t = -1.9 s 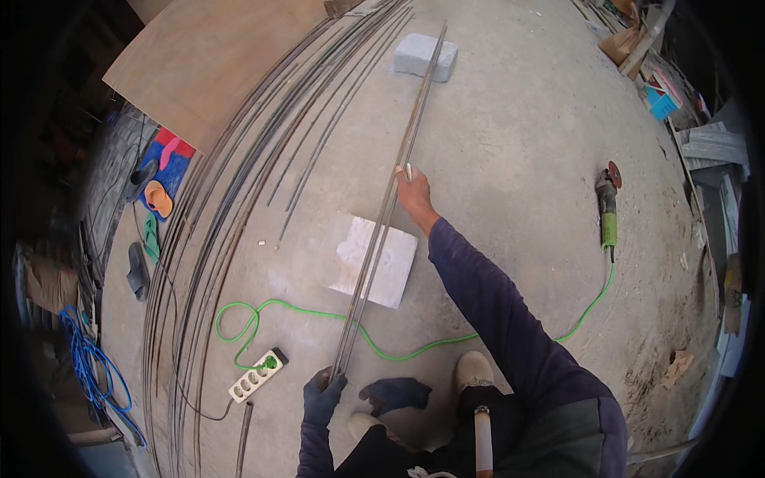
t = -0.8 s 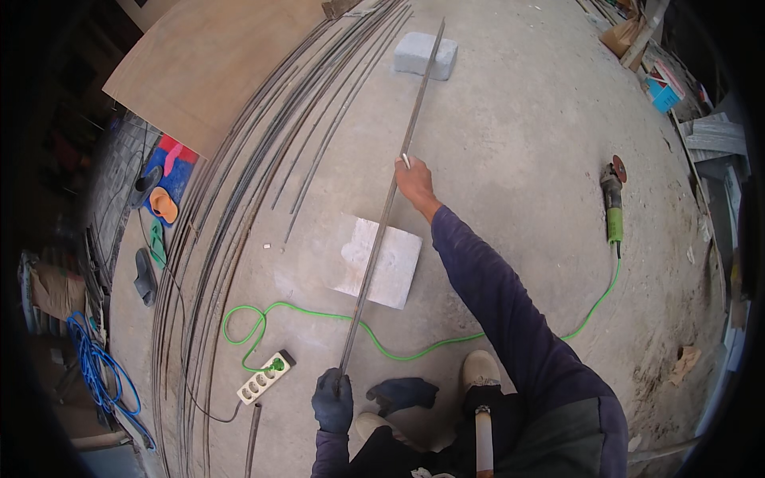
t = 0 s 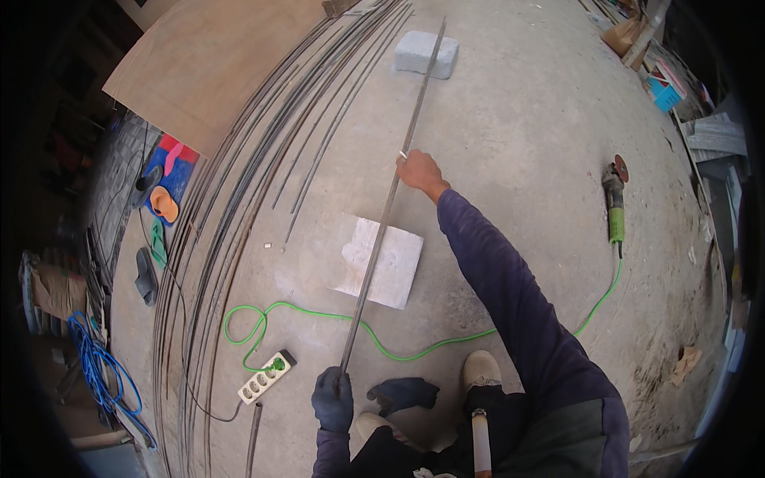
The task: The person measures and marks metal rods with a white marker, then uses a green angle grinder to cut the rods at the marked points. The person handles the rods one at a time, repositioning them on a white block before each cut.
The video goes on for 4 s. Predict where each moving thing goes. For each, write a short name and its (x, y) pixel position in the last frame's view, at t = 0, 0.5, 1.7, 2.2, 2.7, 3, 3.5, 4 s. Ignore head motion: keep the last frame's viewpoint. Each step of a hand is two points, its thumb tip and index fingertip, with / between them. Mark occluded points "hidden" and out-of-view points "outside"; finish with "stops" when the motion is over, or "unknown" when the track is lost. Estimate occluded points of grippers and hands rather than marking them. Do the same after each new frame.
white chalk marker: (403, 154) (403, 154) (407, 155) (428, 163) (414, 179) (407, 178) (401, 176) (400, 174)
pair of long metal rods: (362, 296) (361, 297) (363, 297) (372, 309) (370, 294) (363, 298) stops
left hand: (341, 377)/(341, 373) (342, 375)/(341, 369) (344, 374)/(341, 370) (353, 363)/(351, 364) (368, 364)/(350, 360) (355, 359)/(346, 359) (346, 356)/(344, 358) (346, 356)/(345, 358)
right hand: (397, 160)/(408, 164) (398, 158)/(408, 163) (399, 156)/(413, 164) (412, 163)/(427, 169) (399, 177)/(408, 189) (392, 179)/(401, 192) stops

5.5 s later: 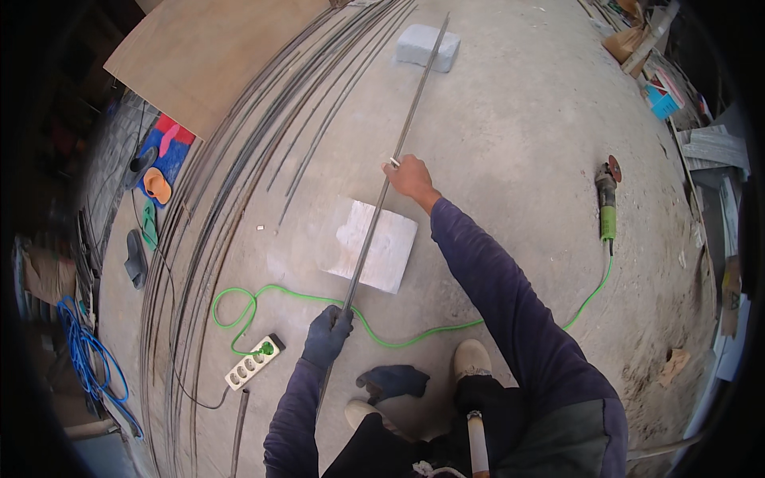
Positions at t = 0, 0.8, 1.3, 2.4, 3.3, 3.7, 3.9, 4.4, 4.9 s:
white chalk marker: (394, 161) (413, 173) (373, 373) (374, 380) (346, 374) (371, 381) (344, 376) (389, 383) (418, 313)
left hand: (348, 314)/(347, 320) (359, 307)/(359, 316) stops
right hand: (382, 168)/(398, 171) (405, 181)/(410, 190) (379, 378)/(383, 371) (383, 387)/(387, 384) (350, 381)/(352, 376) (377, 387)/(381, 384) (351, 385)/(357, 381) (397, 389)/(402, 383) (427, 317)/(431, 310)

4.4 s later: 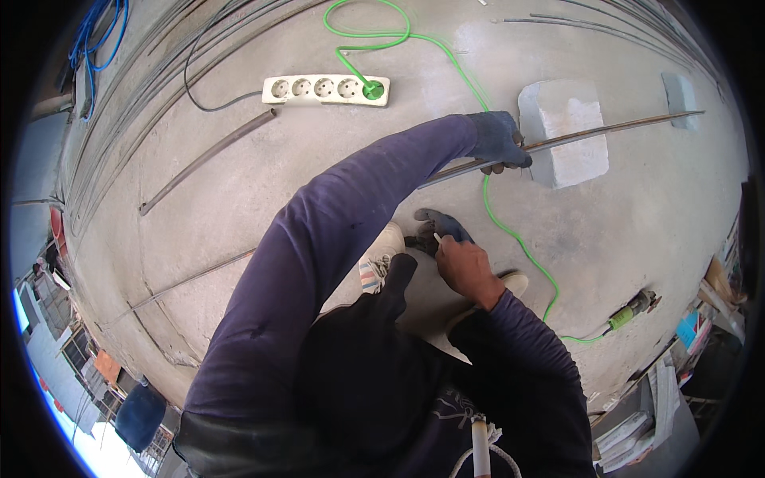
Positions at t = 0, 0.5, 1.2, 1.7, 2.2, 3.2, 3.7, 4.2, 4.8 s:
white chalk marker: (438, 238) (511, 209) (515, 194) (514, 198) stops
pair of long metal rods: (537, 147) (542, 146) (539, 146) (535, 147) (535, 147) (522, 145) (539, 143) (534, 139) (527, 131)
short thin metal rod: hidden hidden hidden (684, 201) (611, 174) (654, 164) stops
left hand: (526, 165)/(509, 166) (522, 164)/(501, 164) (492, 163)/(477, 161) (564, 221)/(562, 203) (348, 196)/(336, 176) (377, 193)/(358, 203) (518, 147)/(493, 153) (509, 145)/(488, 146) (505, 139)/(486, 142)
right hand: (441, 251)/(449, 250) (520, 222)/(523, 220) (520, 194)/(507, 201) (609, 179)/(596, 174) (610, 172)/(613, 178) (494, 207)/(487, 218) (488, 225)/(485, 235) (514, 215)/(503, 223) (603, 287)/(602, 295)

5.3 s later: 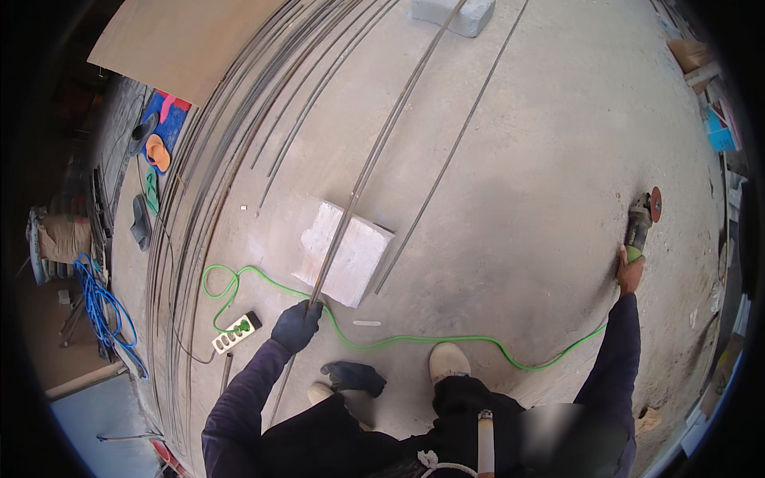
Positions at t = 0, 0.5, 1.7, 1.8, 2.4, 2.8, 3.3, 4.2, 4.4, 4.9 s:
green angle grinder: (638, 227) (657, 215) (551, 162) (536, 155) (437, 132) (298, 234) (385, 229) (365, 241) stops
pair of long metal rods: (318, 284) (320, 297) (320, 297) (320, 297) (320, 297) (320, 297) (320, 297) (324, 268) stops
left hand: (319, 302)/(317, 315) (310, 286)/(295, 271) (479, 347)/(484, 306) (475, 338)/(481, 301) (464, 222)/(458, 238) (337, 192)/(348, 199) (417, 202)/(421, 198) (319, 279)/(321, 282) (320, 276)/(321, 278) (321, 272)/(326, 280)
right hand: (621, 246)/(638, 256) (654, 229)/(639, 218) (517, 173)/(536, 159) (502, 166)/(522, 153) (452, 177)/(459, 154) (363, 260)/(373, 210) (439, 266)/(444, 222) (405, 268)/(402, 231) (405, 266)/(404, 228) (405, 262)/(410, 226)

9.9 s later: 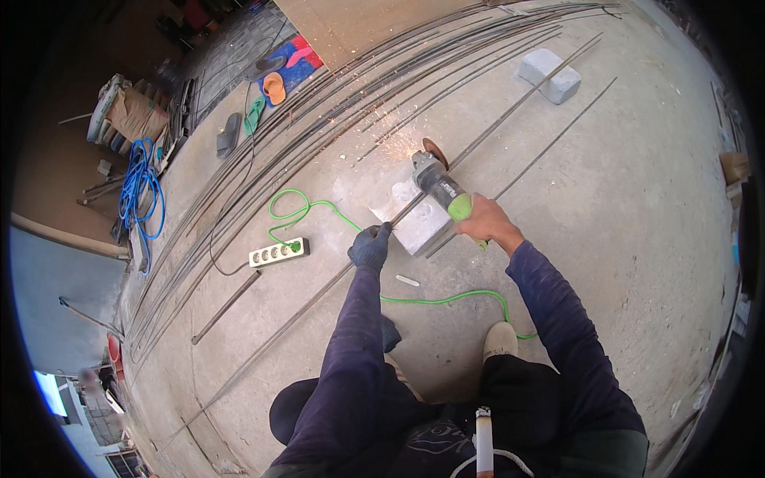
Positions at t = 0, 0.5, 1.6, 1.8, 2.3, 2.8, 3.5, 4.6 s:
green angle grinder: (443, 188) (442, 188) (540, 185) (576, 200) (589, 219) (583, 212) (588, 207) (450, 195)
pair of long metal rods: (393, 222) (393, 222) (380, 233) stops
short thin metal rod: hidden hidden (510, 97) (510, 97) (534, 84) (541, 88) (564, 145) (575, 159)
left hand: (389, 224)/(384, 233) (388, 224)/(383, 233) (370, 178)/(359, 180) (427, 136)/(412, 129) (469, 125)/(462, 130) (465, 137)/(459, 146) (501, 230)/(490, 218) (371, 235)/(370, 249)
right hand: (460, 229)/(472, 207) (458, 229)/(469, 205) (533, 222)/(540, 212) (562, 229)/(567, 224) (575, 242)/(579, 239) (569, 237)/(574, 233) (571, 237)/(577, 230) (465, 239)/(475, 219)

